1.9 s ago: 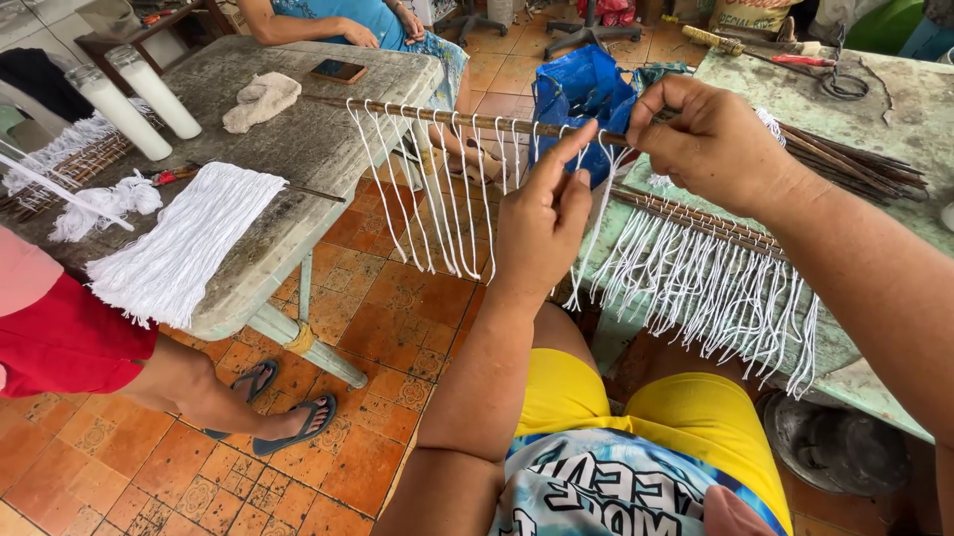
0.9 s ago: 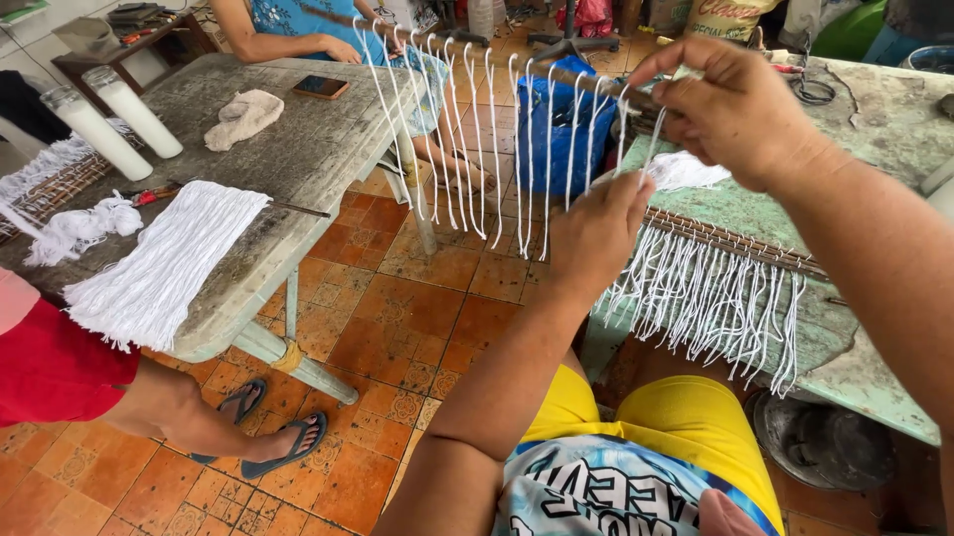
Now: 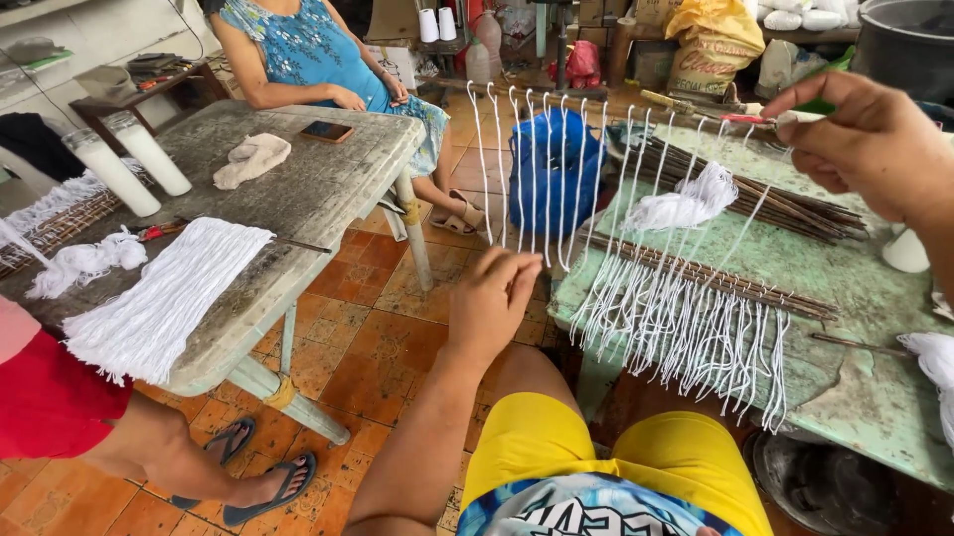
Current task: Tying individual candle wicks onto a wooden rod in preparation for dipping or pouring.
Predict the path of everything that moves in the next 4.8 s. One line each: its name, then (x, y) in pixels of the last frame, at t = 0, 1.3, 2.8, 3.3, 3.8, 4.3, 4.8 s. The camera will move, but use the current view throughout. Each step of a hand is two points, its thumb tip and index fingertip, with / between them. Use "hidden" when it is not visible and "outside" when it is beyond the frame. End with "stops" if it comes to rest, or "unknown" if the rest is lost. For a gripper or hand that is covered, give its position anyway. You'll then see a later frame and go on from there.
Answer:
wooden rod with spaced white wicks: (619, 107) (618, 166) (757, 340) (721, 325) (697, 301) stops
left hand: (536, 270)/(536, 259) (423, 158)/(417, 127) (498, 257)/(496, 248) (523, 253)/(520, 247) (569, 256)/(566, 259) (573, 261)/(571, 262) (647, 255)/(644, 247)
right hand: (787, 136)/(771, 122) (796, 198)/(784, 177) unknown

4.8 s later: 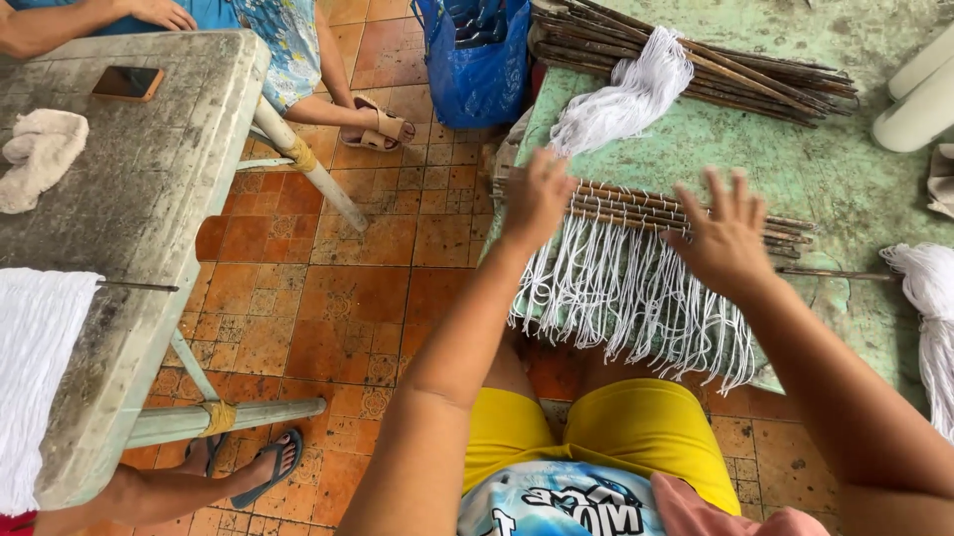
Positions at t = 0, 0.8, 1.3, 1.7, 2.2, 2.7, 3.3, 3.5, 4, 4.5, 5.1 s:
wooden rod with bunched white wicks: (693, 58) (693, 58) (690, 44) (683, 51) (701, 26) outside (391, 491) (201, 398) (93, 410) outside outside
left hand: (573, 174)/(568, 162) (627, 211)/(632, 180) (618, 220)/(622, 189) (618, 221)/(622, 191) (619, 220)/(623, 190) (621, 222)/(625, 179) (317, 463)/(337, 424) (298, 441)/(330, 434) (299, 461)/(331, 438) (84, 487)/(160, 428) (427, 407)/(443, 435)
right hand: (662, 229)/(676, 189) (625, 217)/(634, 177) (686, 82)/(685, 48) (684, 85)/(674, 59) (711, 53)/(691, 45) outside (479, 308)/(446, 335) (413, 381)/(398, 384) (375, 407)/(379, 407) (413, 467)/(384, 433) (539, 416)/(540, 372)

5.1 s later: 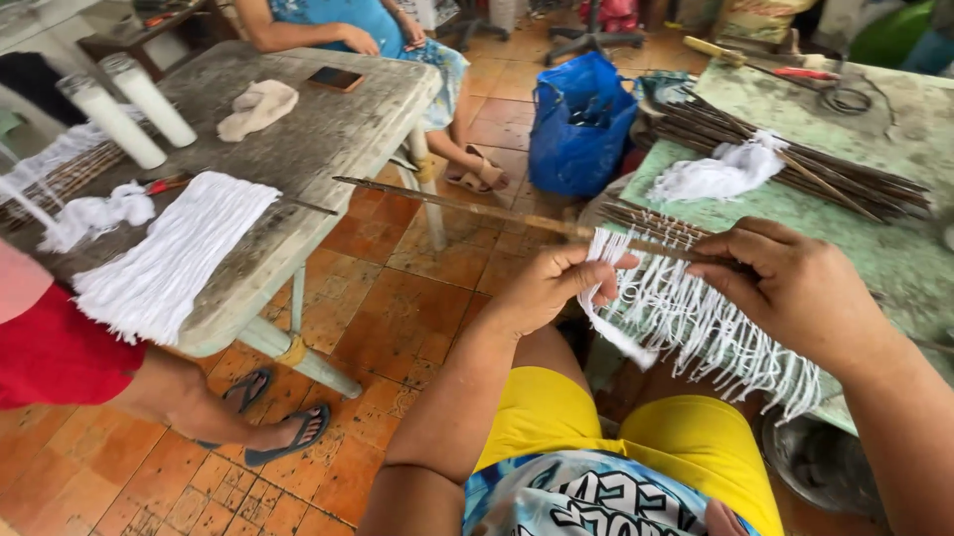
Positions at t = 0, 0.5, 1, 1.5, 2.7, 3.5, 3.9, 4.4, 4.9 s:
wooden rod with bunched white wicks: (544, 223) (596, 211) (538, 149) (570, 158) (574, 175) (618, 201) (620, 192) (598, 159) (570, 169)
left hand: (608, 265)/(606, 297) (670, 286)/(676, 291) (658, 282)/(658, 274) (663, 280)/(664, 281) (680, 276)/(683, 270) (478, 170)/(481, 171) (474, 180)/(479, 159) (605, 308)/(603, 297) (672, 248)/(680, 239)
right hand: (695, 278)/(697, 255) (680, 249)/(673, 258) (674, 265)/(685, 272) (679, 266)/(691, 274) (708, 268)/(754, 287) (775, 285)/(822, 308) (781, 282)/(822, 305) (753, 252)/(760, 271) (708, 255)/(753, 273)

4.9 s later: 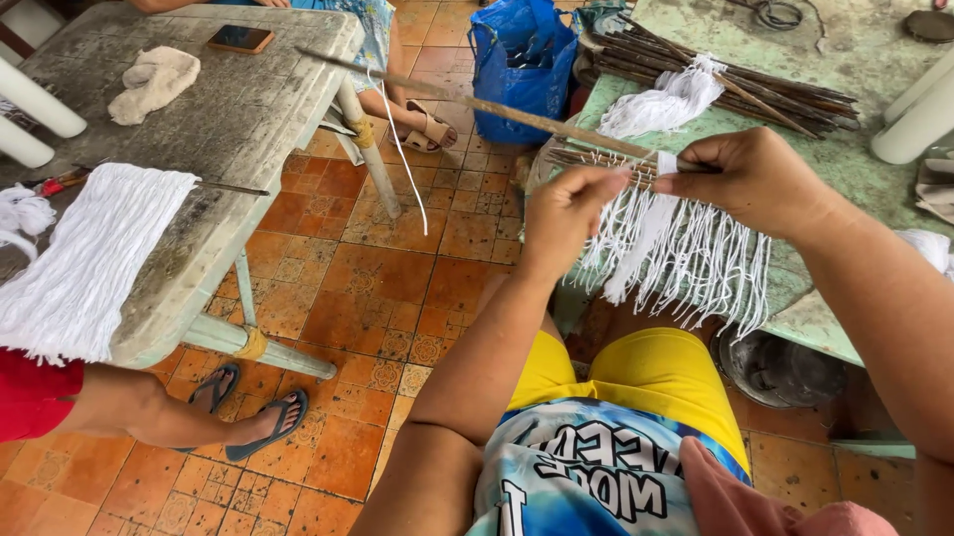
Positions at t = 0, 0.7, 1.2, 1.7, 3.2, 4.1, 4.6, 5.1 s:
wooden rod with bunched white wicks: (507, 112) (535, 128) (547, 116) (545, 74) (541, 75) (496, 121) (505, 118) (552, 118)
left hand: (620, 185)/(627, 175) (404, 123)/(413, 114) (474, 283)/(477, 291) (689, 206)/(652, 166) (648, 194)/(638, 183) (591, 170)/(594, 173) (564, 125)/(558, 121) (453, 114)/(450, 114)
right hand: (656, 188)/(700, 202) (689, 201)/(736, 211) (705, 177)/(708, 181) (666, 171)/(728, 178) (655, 176)/(710, 186) (639, 198)/(694, 200) (650, 199)/(681, 210) (708, 202)/(758, 206)

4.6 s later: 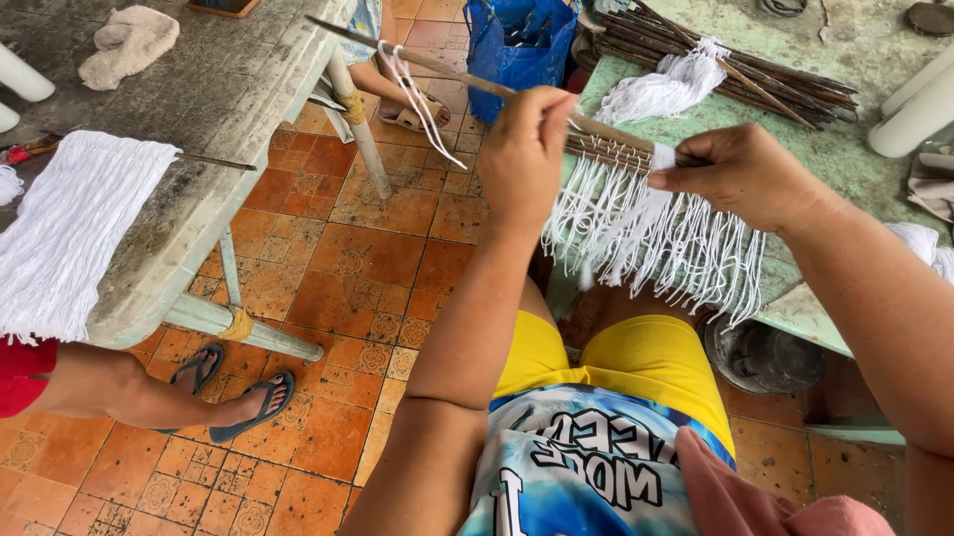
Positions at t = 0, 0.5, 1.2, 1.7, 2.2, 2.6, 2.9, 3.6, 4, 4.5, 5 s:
wooden rod with bunched white wicks: (507, 94) (555, 95) (579, 62) (572, 51) (544, 77) (574, 74) (602, 56) (580, 57) (571, 63) (560, 84) (562, 88)
left hand: (569, 102)/(563, 98) (453, 87)/(450, 87) (505, 244)/(506, 238) (682, 175)/(676, 160) (498, 88)/(503, 101) (467, 92)/(477, 89) (503, 226)/(510, 218) (675, 173)/(668, 155) (661, 163)/(662, 157) (502, 99)/(509, 100) (491, 125)/(488, 124)
right hand: (653, 184)/(685, 196) (711, 188)/(762, 193) (720, 149)/(727, 154) (684, 149)/(738, 161) (699, 176)/(724, 186) (725, 170)/(737, 175) (746, 145)/(753, 150) (686, 153)/(733, 166) (677, 153)/(739, 163) (696, 176)/(730, 185) (708, 175)/(738, 184)

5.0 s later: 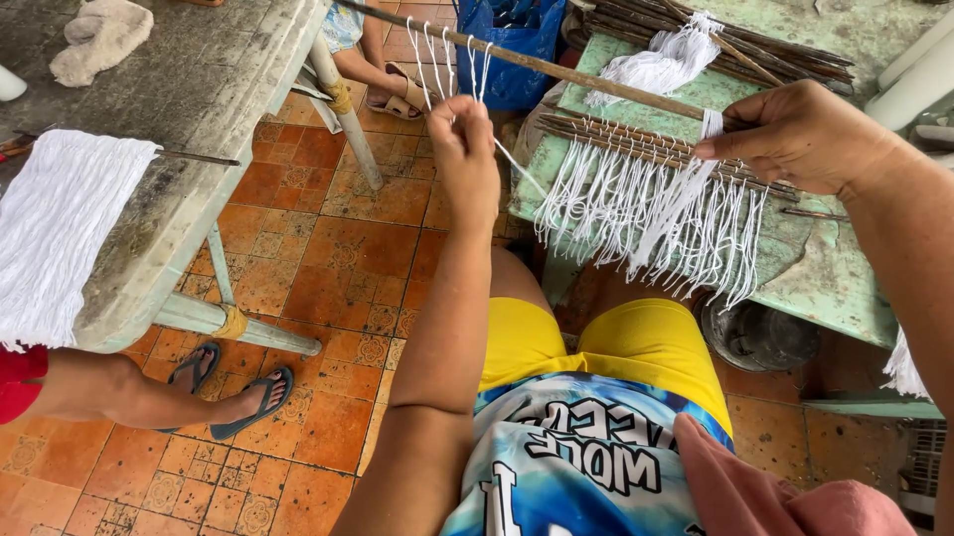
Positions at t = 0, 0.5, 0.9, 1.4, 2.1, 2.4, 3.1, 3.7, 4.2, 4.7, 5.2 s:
wooden rod with bunched white wicks: (552, 69) (570, 46) (559, 53) (544, 71) (572, 41) (543, 52) (549, 35) (536, 76) (540, 79) (539, 70) (536, 90)
left hand: (479, 110)/(476, 109) (582, 228)/(579, 237) (682, 160)/(676, 156) (529, 91)/(537, 89) (509, 247)/(516, 247) (631, 206)/(626, 188) (654, 166)/(660, 164) (541, 103)/(544, 104) (530, 169)/(533, 164) (640, 201)/(640, 161) (533, 114)/(544, 114)
right hand: (704, 155)/(735, 163) (722, 137)/(716, 139) (691, 150)/(729, 158) (691, 167)/(734, 170) (729, 145)/(756, 150) (710, 152)/(704, 154) (669, 146)/(735, 151) (688, 167)/(742, 174) (703, 167)/(729, 176) (699, 148)/(686, 159) (687, 170)/(693, 183)

